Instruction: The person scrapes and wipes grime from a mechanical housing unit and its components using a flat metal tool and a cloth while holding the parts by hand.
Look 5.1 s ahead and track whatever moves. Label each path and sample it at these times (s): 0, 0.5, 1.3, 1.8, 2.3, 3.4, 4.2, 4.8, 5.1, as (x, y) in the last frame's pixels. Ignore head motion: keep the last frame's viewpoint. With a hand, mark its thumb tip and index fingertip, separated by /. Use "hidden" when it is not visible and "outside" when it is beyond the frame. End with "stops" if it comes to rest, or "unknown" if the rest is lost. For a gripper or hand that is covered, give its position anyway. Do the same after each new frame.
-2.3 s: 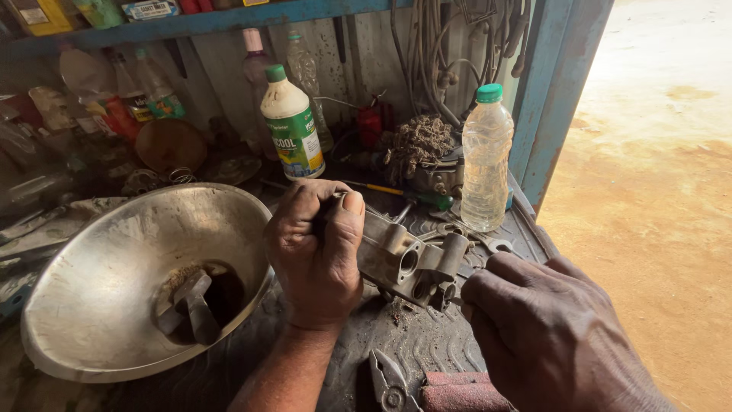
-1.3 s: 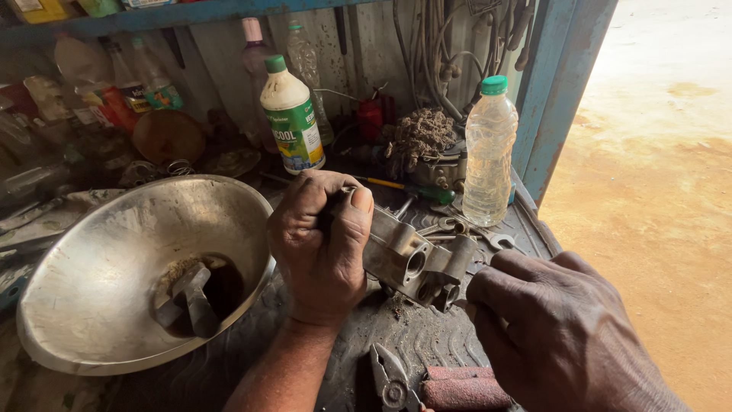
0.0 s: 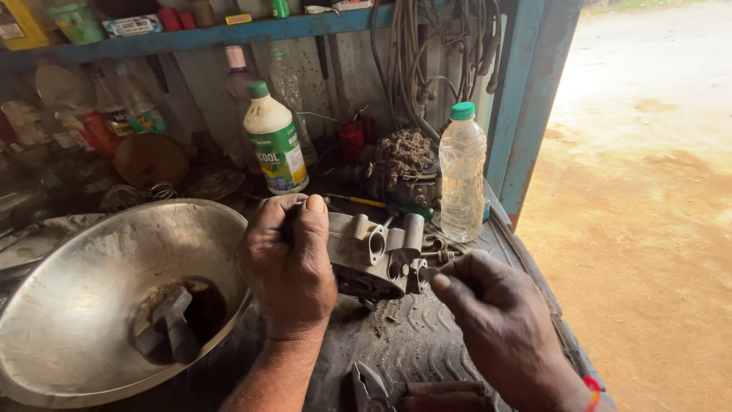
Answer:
grey metal housing unit: (359, 256) (361, 249) (380, 252) (361, 252) (396, 298) (346, 257) (355, 259) stops
flat metal scraper blade: (432, 272) (457, 310) (449, 320) (435, 268) (522, 265) (485, 296) (473, 299) (473, 295) (471, 302)
left hand: (313, 202)/(320, 215) (315, 194)/(317, 203) (339, 197)/(331, 208) (310, 200)/(320, 209) (418, 288)/(403, 270) (292, 194)/(307, 201) (306, 187)/(317, 194) (306, 187)/(318, 196) (303, 188)/(316, 202)
right hand: (437, 278)/(439, 293) (444, 271)/(441, 278) (440, 279)/(438, 286) (439, 280)/(445, 276) (528, 230)/(523, 232) (451, 283)/(457, 274) (442, 285)/(444, 280) (433, 280)/(433, 263) (429, 281)/(431, 273)

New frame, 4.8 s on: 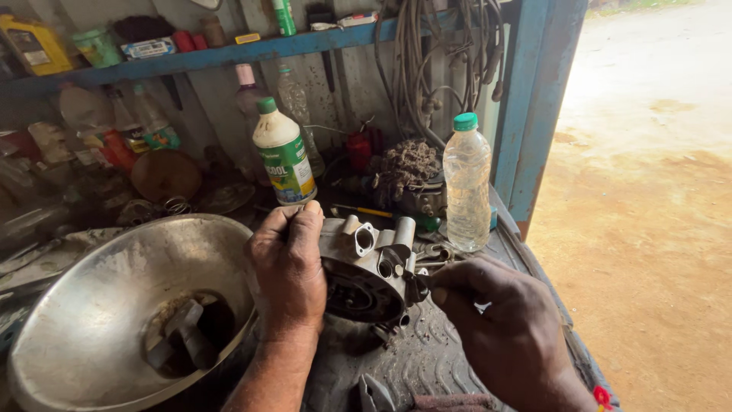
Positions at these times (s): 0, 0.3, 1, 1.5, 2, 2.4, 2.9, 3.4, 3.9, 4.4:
flat metal scraper blade: (478, 307) (475, 315) (486, 308) (493, 303) (481, 303) (475, 302) (478, 307) (474, 309) (486, 305) hidden
left hand: (311, 203)/(324, 211) (308, 203)/(322, 216) (302, 205)/(319, 214) (307, 214)/(323, 224) (303, 215)/(315, 226) (307, 214)/(322, 224) stops
right hand: (438, 292)/(438, 275) (433, 294)/(434, 285) (416, 323)/(411, 314) (451, 292)/(453, 283) (443, 284)/(443, 272) (438, 281)/(438, 269) (444, 287)/(447, 275) (442, 292)/(443, 278) (446, 280)/(445, 269) (447, 300)/(448, 288)

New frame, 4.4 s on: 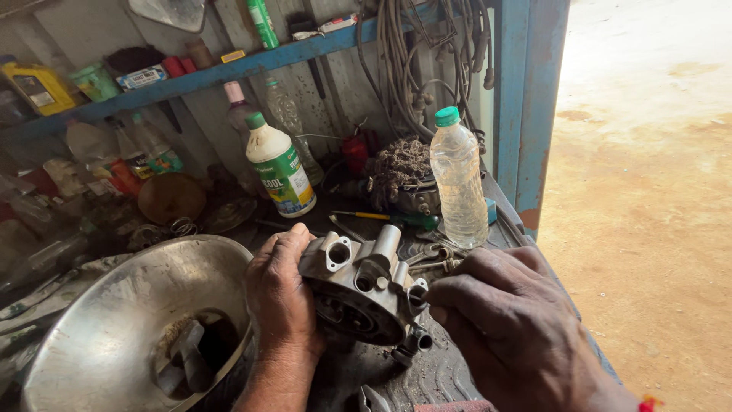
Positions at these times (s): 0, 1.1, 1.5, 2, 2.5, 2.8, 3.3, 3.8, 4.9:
grey metal housing unit: (355, 290) (373, 291) (376, 294) (374, 292) (372, 293) (370, 295) (372, 302) (364, 304) (356, 304)
flat metal scraper blade: hidden (432, 309) (439, 322) (456, 311) (440, 314) (437, 314) (439, 317) (440, 319) (467, 346)
left hand: (293, 230)/(315, 243) (320, 230)/(325, 241) (324, 230)/(330, 241) (329, 230)/(332, 244) (332, 231)/(335, 241) (330, 231)/(331, 241) (339, 236)/(337, 247) (325, 236)/(331, 244) (305, 233)/(320, 237)
right hand: (436, 314)/(435, 301) (450, 301)/(440, 309) (446, 330)/(450, 328) (461, 316)/(466, 314) (451, 324)/(448, 318) (447, 327)/(445, 321) (451, 343)/(439, 340) (464, 341)/(449, 326) (439, 345)/(436, 340)

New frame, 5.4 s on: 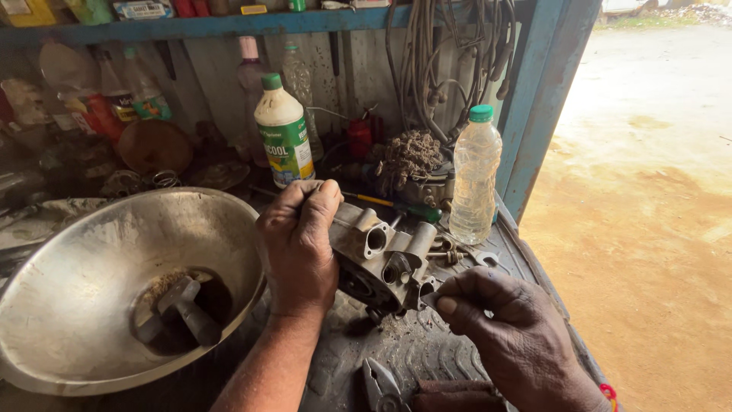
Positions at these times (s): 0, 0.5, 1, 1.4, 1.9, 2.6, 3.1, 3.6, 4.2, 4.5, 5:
grey metal housing unit: (372, 257) (376, 250) (390, 251) (384, 253) (390, 247) (393, 246) (398, 248) (386, 248) (374, 244) (370, 247) (362, 248)
flat metal scraper blade: (437, 301) (455, 329) (463, 323) (472, 325) (474, 309) (453, 278) (454, 274) (448, 270) (446, 258) stops
left hand: (326, 187)/(336, 194) (325, 185)/(332, 197) (343, 188)/(340, 200) (336, 188)/(339, 197) (350, 183)/(343, 199) (355, 181)/(344, 201) (361, 184)/(348, 204) (346, 184)/(339, 201) (331, 178)/(334, 195) (329, 179)/(332, 193) (323, 182)/(328, 194)
right hand: (439, 307)/(441, 303) (442, 281)/(437, 290) (452, 276)/(448, 288) (463, 277)/(456, 282) (466, 284)/(463, 276) (456, 290)/(469, 289) (453, 283)/(470, 279) (452, 278)/(465, 277) (449, 269)/(462, 270) (447, 269)/(461, 269) (448, 268)/(458, 263)

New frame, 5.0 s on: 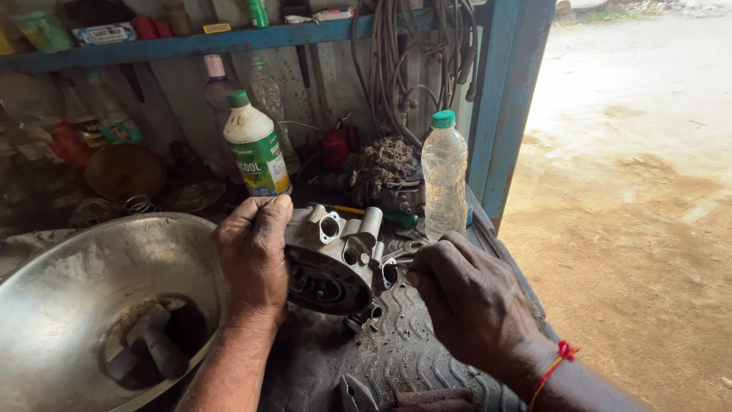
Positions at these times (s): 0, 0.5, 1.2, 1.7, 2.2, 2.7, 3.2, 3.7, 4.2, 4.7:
flat metal scraper blade: (405, 269) (395, 267) (381, 265) (367, 283) (463, 344) (459, 268) (443, 272) (436, 271) (403, 275) (430, 270)
left hand: (282, 200)/(290, 211) (276, 200)/(292, 210) (288, 195)/(302, 210) (293, 195)/(307, 212) (281, 191)/(291, 210) (294, 192)/(298, 207) (301, 195)/(301, 213) stops
right hand: (412, 278)/(421, 272) (402, 284)/(408, 270) (395, 287)/(396, 278) (399, 310)/(380, 287) (443, 297)/(445, 289) (469, 278)/(462, 267) (416, 273)/(423, 262) (412, 277)/(415, 262) (404, 284)/(412, 281) (408, 276)/(406, 262)

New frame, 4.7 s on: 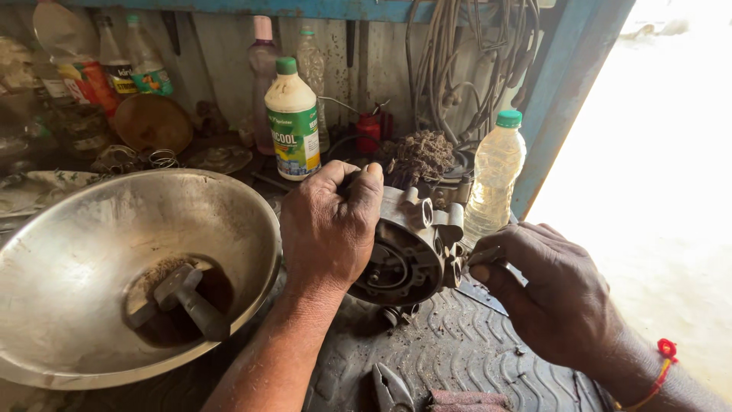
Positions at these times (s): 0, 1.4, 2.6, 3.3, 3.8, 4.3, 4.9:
grey metal housing unit: (405, 250) (406, 254) (397, 245) (391, 252) (366, 277) (399, 278) (399, 282)
flat metal scraper blade: (503, 265) (485, 248) (512, 264) (500, 258) (517, 236) (510, 244) (505, 245)
left hand: (374, 167)/(366, 185) (373, 172)/(366, 194) (358, 165)/(351, 186) (343, 186)/(346, 218) (296, 288)/(291, 270) (405, 309)/(356, 244) (412, 314)/(362, 260)
right hand: (477, 269)/(476, 254) (483, 259)/(466, 258) (485, 269)/(483, 258) (479, 257)/(471, 245) (489, 234)/(483, 219) (484, 246)/(479, 232) (482, 247)/(478, 258)

